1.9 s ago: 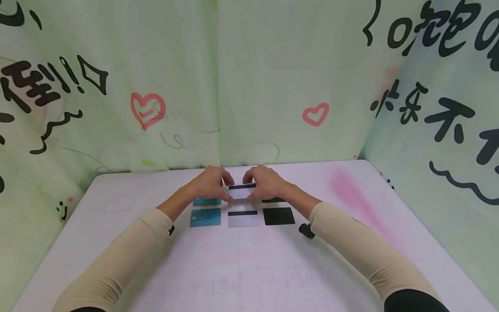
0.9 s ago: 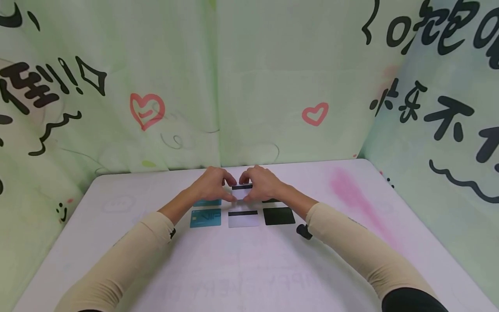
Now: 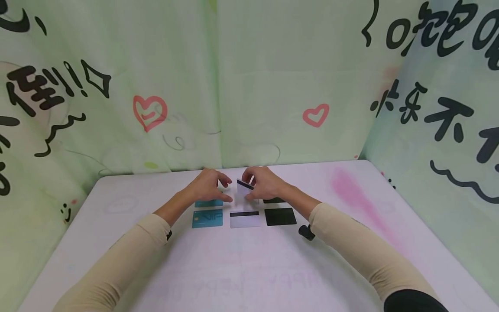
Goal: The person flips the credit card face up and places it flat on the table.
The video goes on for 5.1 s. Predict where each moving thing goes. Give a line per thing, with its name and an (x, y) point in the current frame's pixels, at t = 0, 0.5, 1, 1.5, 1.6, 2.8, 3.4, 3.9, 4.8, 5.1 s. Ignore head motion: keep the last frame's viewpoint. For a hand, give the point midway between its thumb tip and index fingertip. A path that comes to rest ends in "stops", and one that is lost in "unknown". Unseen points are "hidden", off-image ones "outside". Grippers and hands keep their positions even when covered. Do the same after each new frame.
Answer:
right hand: (250, 189) (251, 182) (251, 179) (252, 178) (252, 179) (256, 191) (258, 195) stops

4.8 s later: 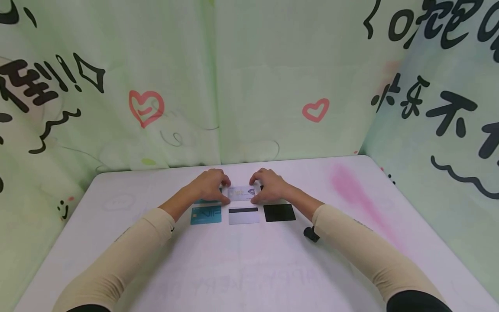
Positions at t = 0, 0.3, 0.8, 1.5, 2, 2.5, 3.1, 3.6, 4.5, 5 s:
left hand: (238, 193) (240, 191) (238, 198) (239, 213) (239, 215) (239, 216) (239, 213) (238, 211) (243, 209) (245, 207)
right hand: (258, 192) (258, 191) (257, 196) (260, 213) (261, 214) (261, 214) (261, 212) (260, 209) (255, 207) (252, 206)

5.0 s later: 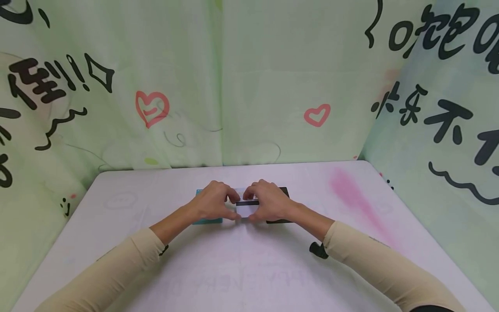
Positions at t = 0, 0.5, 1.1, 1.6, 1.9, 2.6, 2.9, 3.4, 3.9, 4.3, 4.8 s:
white credit card with black stripe: (248, 209) (249, 205) (250, 201) (247, 200) (246, 198) (245, 200) (244, 202) (243, 207) (243, 209) stops
right hand: (254, 208) (254, 204) (257, 196) (257, 195) (256, 194) (258, 198) (257, 201) (258, 206) (259, 209) stops

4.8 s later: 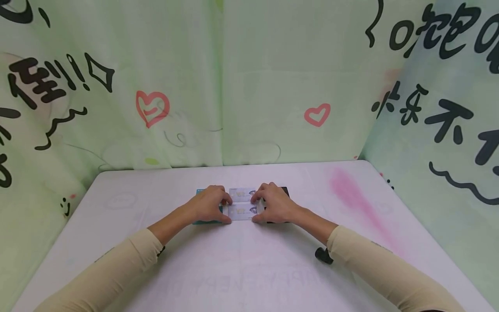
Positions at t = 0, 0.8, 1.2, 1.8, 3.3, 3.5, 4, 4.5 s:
left hand: (238, 212) (254, 197) (266, 193) (272, 196) (271, 192) (272, 191) stops
right hand: (259, 211) (276, 195) (287, 191) (290, 194) (291, 191) (291, 190) (289, 188) (284, 188)

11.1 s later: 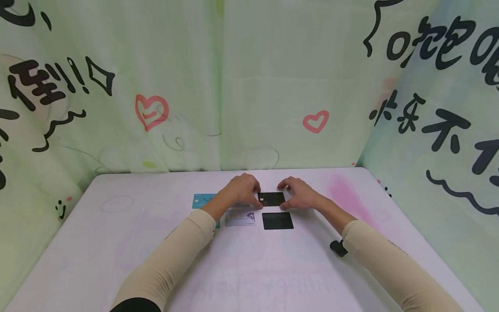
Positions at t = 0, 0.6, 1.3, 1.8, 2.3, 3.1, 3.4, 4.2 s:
left hand: (267, 198) (264, 199) (271, 213) (272, 220) (272, 221) (272, 221) (272, 222) (272, 217)
right hand: (286, 197) (289, 199) (291, 214) stops

